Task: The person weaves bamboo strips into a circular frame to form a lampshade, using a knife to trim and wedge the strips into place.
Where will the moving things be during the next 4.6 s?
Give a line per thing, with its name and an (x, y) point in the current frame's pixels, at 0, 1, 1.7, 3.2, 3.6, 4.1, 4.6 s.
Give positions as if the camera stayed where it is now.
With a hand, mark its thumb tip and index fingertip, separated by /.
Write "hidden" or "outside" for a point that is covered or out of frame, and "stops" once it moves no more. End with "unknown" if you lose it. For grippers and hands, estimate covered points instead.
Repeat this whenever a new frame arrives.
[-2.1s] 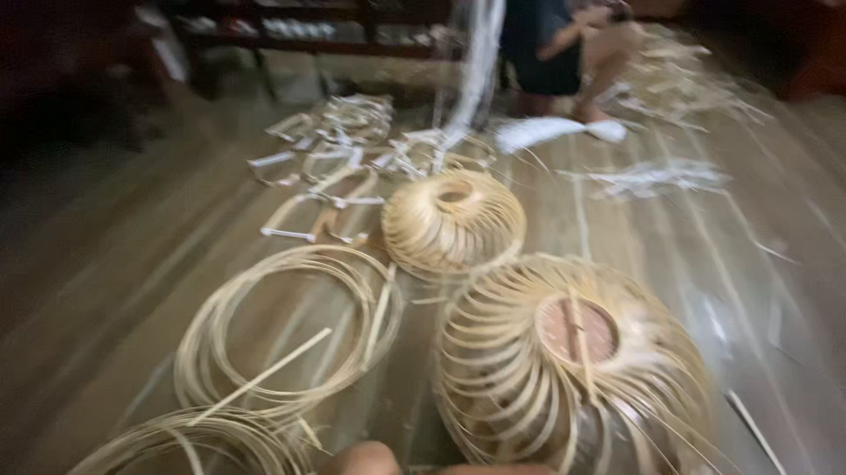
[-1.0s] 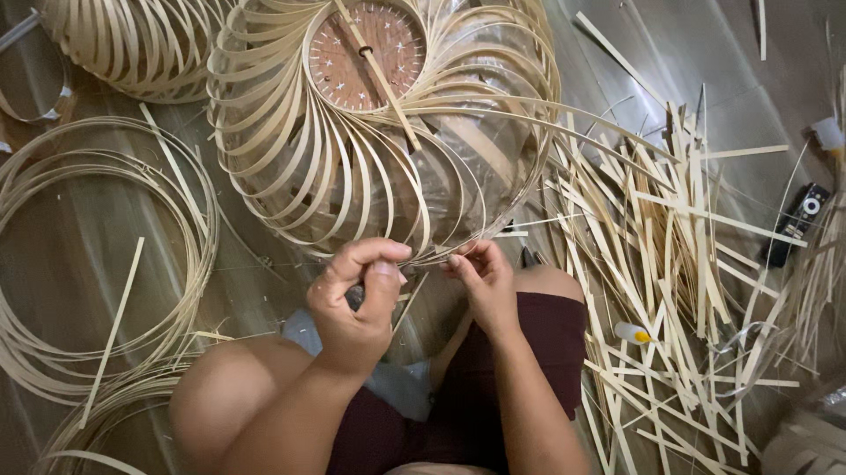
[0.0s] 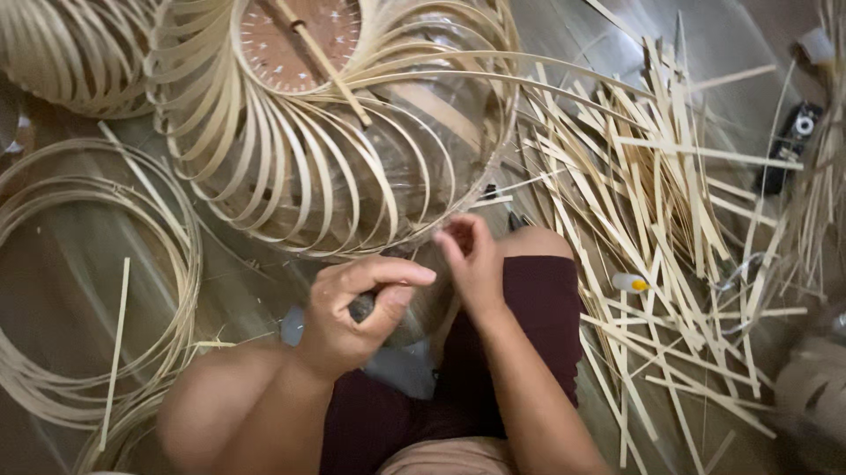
wooden-handled knife: (361, 307) (490, 239) (460, 252) hidden (394, 263) (447, 270) (462, 258)
left hand: (408, 285)/(423, 275) (334, 236)/(336, 203) (425, 301)/(437, 236) (404, 273)/(436, 279) (395, 270)/(415, 207) (348, 241)/(354, 212) (349, 243)/(355, 216)
right hand: (432, 241)/(441, 224) (451, 243)/(454, 227) (417, 256)/(418, 241) (552, 205)/(570, 185) (401, 273)/(406, 232) (440, 261)/(436, 243) (444, 271)/(452, 250)

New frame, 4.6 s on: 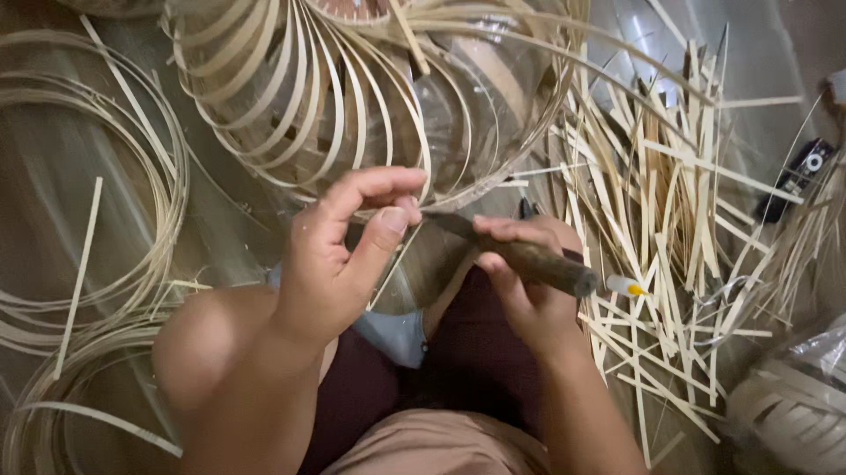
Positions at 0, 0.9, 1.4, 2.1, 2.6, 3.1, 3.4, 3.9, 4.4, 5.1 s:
large woven bamboo lampshade on mold: (373, 66) (373, 66) (373, 66) (373, 66) (373, 66) outside (398, 3) (393, 4) outside outside
wooden-handled knife: (509, 251) (444, 265) (446, 284) (385, 238) (372, 238) (371, 226) (370, 221) (378, 223) (378, 224) (416, 269)
left hand: (400, 211)/(411, 180) (501, 299)/(537, 251) (478, 284)/(523, 283) (428, 207)/(448, 205) (406, 194)/(425, 187) (404, 181)/(421, 173) (403, 178)/(419, 170) (408, 176)/(425, 168) (412, 184)/(427, 174) (459, 239)/(485, 235)
right hand: (485, 260)/(499, 239) (445, 246)/(443, 233) (463, 260)/(463, 240) (530, 206)/(529, 191) (562, 189)/(563, 186) (467, 196)/(473, 189) (460, 197)/(468, 188) (447, 198)/(454, 194) (444, 201)/(454, 193) (469, 213)/(476, 199)

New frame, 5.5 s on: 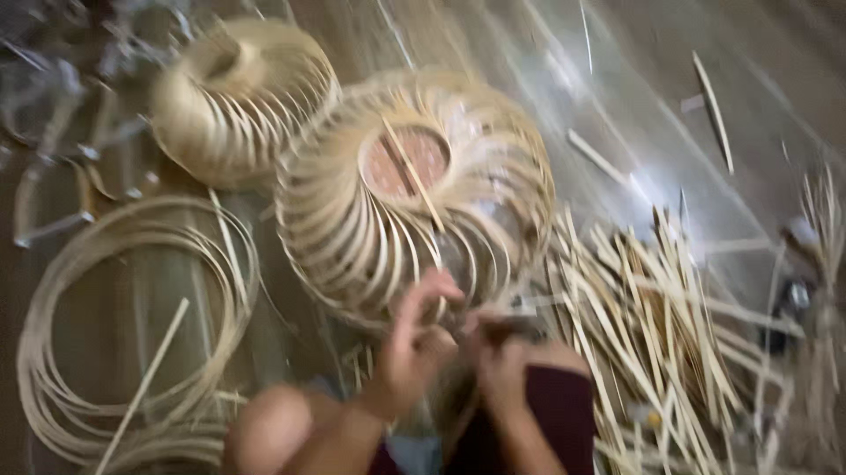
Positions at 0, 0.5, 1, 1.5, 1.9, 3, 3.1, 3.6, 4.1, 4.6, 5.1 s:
large woven bamboo lampshade on mold: (415, 198) (415, 198) (415, 198) (415, 198) (415, 198) (402, 200) (400, 198) (400, 193) (446, 188) (403, 197) (405, 198)
wooden-handled knife: (492, 330) (555, 312) (528, 315) (515, 308) (510, 307) (447, 321) (440, 311) (470, 303) (452, 294) stops
left hand: (443, 333)/(448, 285) (418, 296)/(420, 267) (434, 298)/(440, 275) (434, 299)/(441, 274) (436, 298)/(442, 274) (476, 320)/(508, 315) (475, 309)/(500, 306) (498, 297)/(519, 293) (474, 272)/(494, 263) stops
right hand: (480, 325)/(477, 314) (515, 314)/(516, 303) (498, 311)/(502, 302) (485, 307)/(492, 299) (480, 305)/(487, 296) (486, 328)/(487, 311) (485, 323)/(484, 310) (481, 320)/(480, 313) (607, 239)/(631, 221) (478, 309)/(484, 302) (467, 310)/(473, 298)

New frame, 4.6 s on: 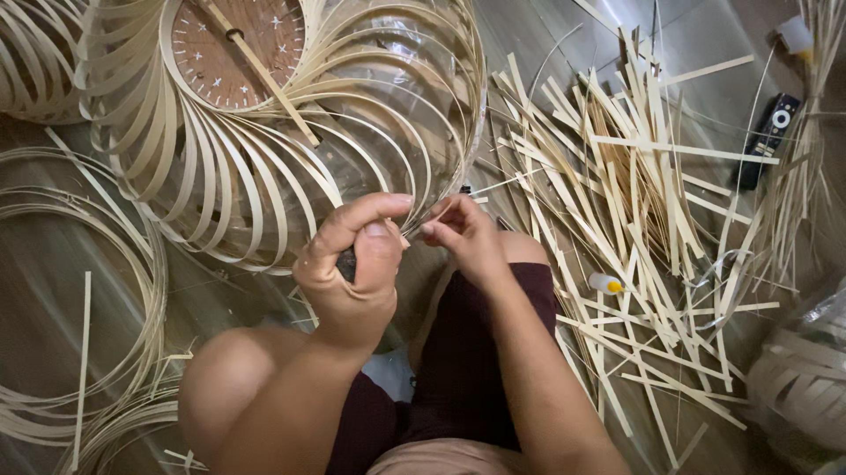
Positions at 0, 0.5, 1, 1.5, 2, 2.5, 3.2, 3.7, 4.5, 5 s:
large woven bamboo lampshade on mold: (282, 103) (284, 104) (300, 96) (319, 100) (319, 100) (310, 109) (301, 113) (310, 103) (275, 100) (243, 144)
wooden-handled knife: (346, 265) (355, 259) (385, 273) (457, 240) (527, 227) (492, 214) (494, 269) (527, 207) (724, 207) hidden
left hand: (377, 222)/(398, 201) (384, 219)/(406, 198) (405, 235)/(430, 218) (453, 270)/(438, 182) (417, 280)/(417, 246) (407, 276)/(405, 227) (388, 269)/(410, 229) (390, 267)/(409, 227) (406, 280)/(413, 234) (410, 292)/(420, 258)
right hand: (429, 227)/(435, 215) (416, 230)/(420, 214) (424, 226)/(432, 216) (417, 243)/(421, 221) (473, 219)/(478, 207) (444, 214)/(452, 204) (446, 260)/(451, 243) (476, 212)/(476, 201) (678, 213)/(699, 199) (573, 307)/(575, 303)

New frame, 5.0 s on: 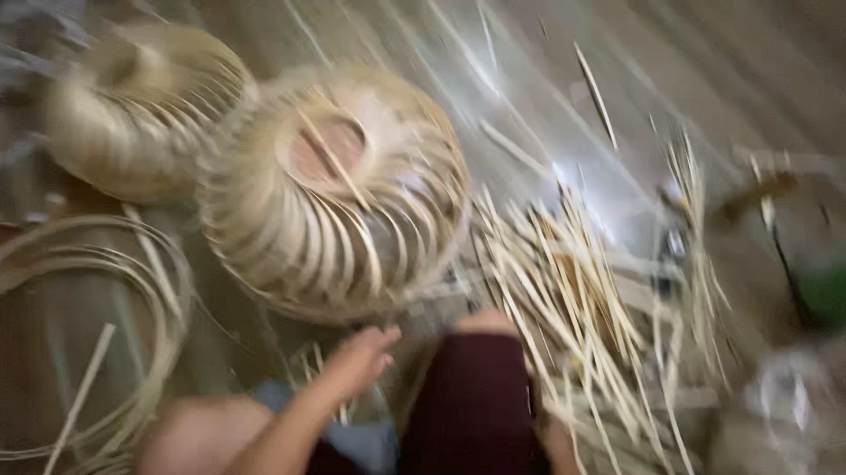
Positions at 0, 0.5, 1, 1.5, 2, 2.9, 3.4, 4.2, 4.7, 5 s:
large woven bamboo lampshade on mold: (334, 191) (334, 191) (334, 191) (367, 179) (374, 168) (380, 178) (372, 190) (367, 206) (364, 209) (353, 214)
left hand: (389, 364)/(398, 337) (395, 382)/(405, 352) (361, 374)/(361, 343) (310, 330)/(311, 323) (385, 323)/(385, 296) (422, 287)/(420, 256) (410, 306)/(410, 272) (399, 314)/(409, 278) (392, 323)/(404, 283) (394, 321)/(396, 289)

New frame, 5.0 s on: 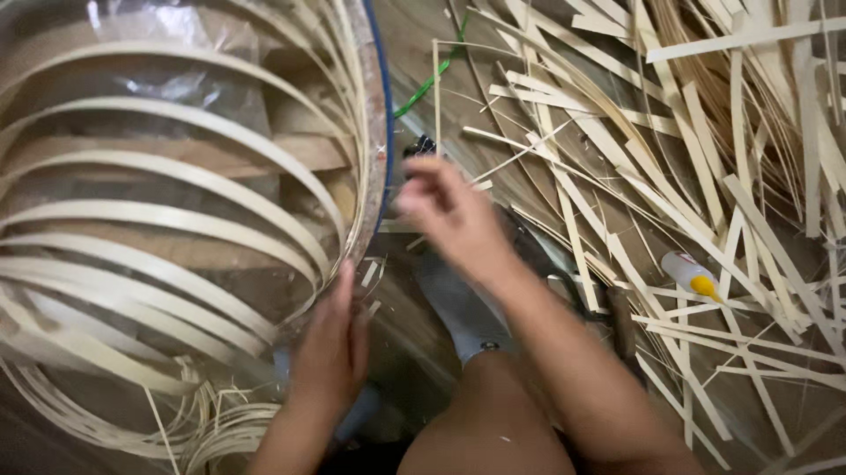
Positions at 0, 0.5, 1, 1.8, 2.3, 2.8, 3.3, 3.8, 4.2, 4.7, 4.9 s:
large woven bamboo lampshade on mold: (148, 165) (161, 168) (162, 198) (152, 215) (169, 215) (200, 203) (180, 210) (124, 263) (120, 292) (109, 306) (51, 311)
wooden-handled knife: (621, 330) (621, 330) (621, 330) hidden hidden hidden (628, 362) outside hidden hidden outside
left hand: (362, 316)/(341, 264) (368, 311)/(337, 262) (356, 312)/(344, 255) (354, 323)/(340, 257) (350, 317)/(341, 252) (334, 306)/(327, 254) (336, 305)/(324, 257) (338, 307)/(317, 258) (328, 307)/(312, 261) (329, 302)/(315, 254) (321, 295)/(312, 264)
right hand: (401, 197)/(400, 167) (373, 190)/(381, 171) (351, 238)/(370, 232) (355, 226)/(342, 221) (471, 216)/(481, 186) (586, 290)/(602, 274) (618, 313)/(634, 304) (605, 387)/(638, 349) (397, 451)/(394, 450) (274, 471)/outside (207, 467)/outside

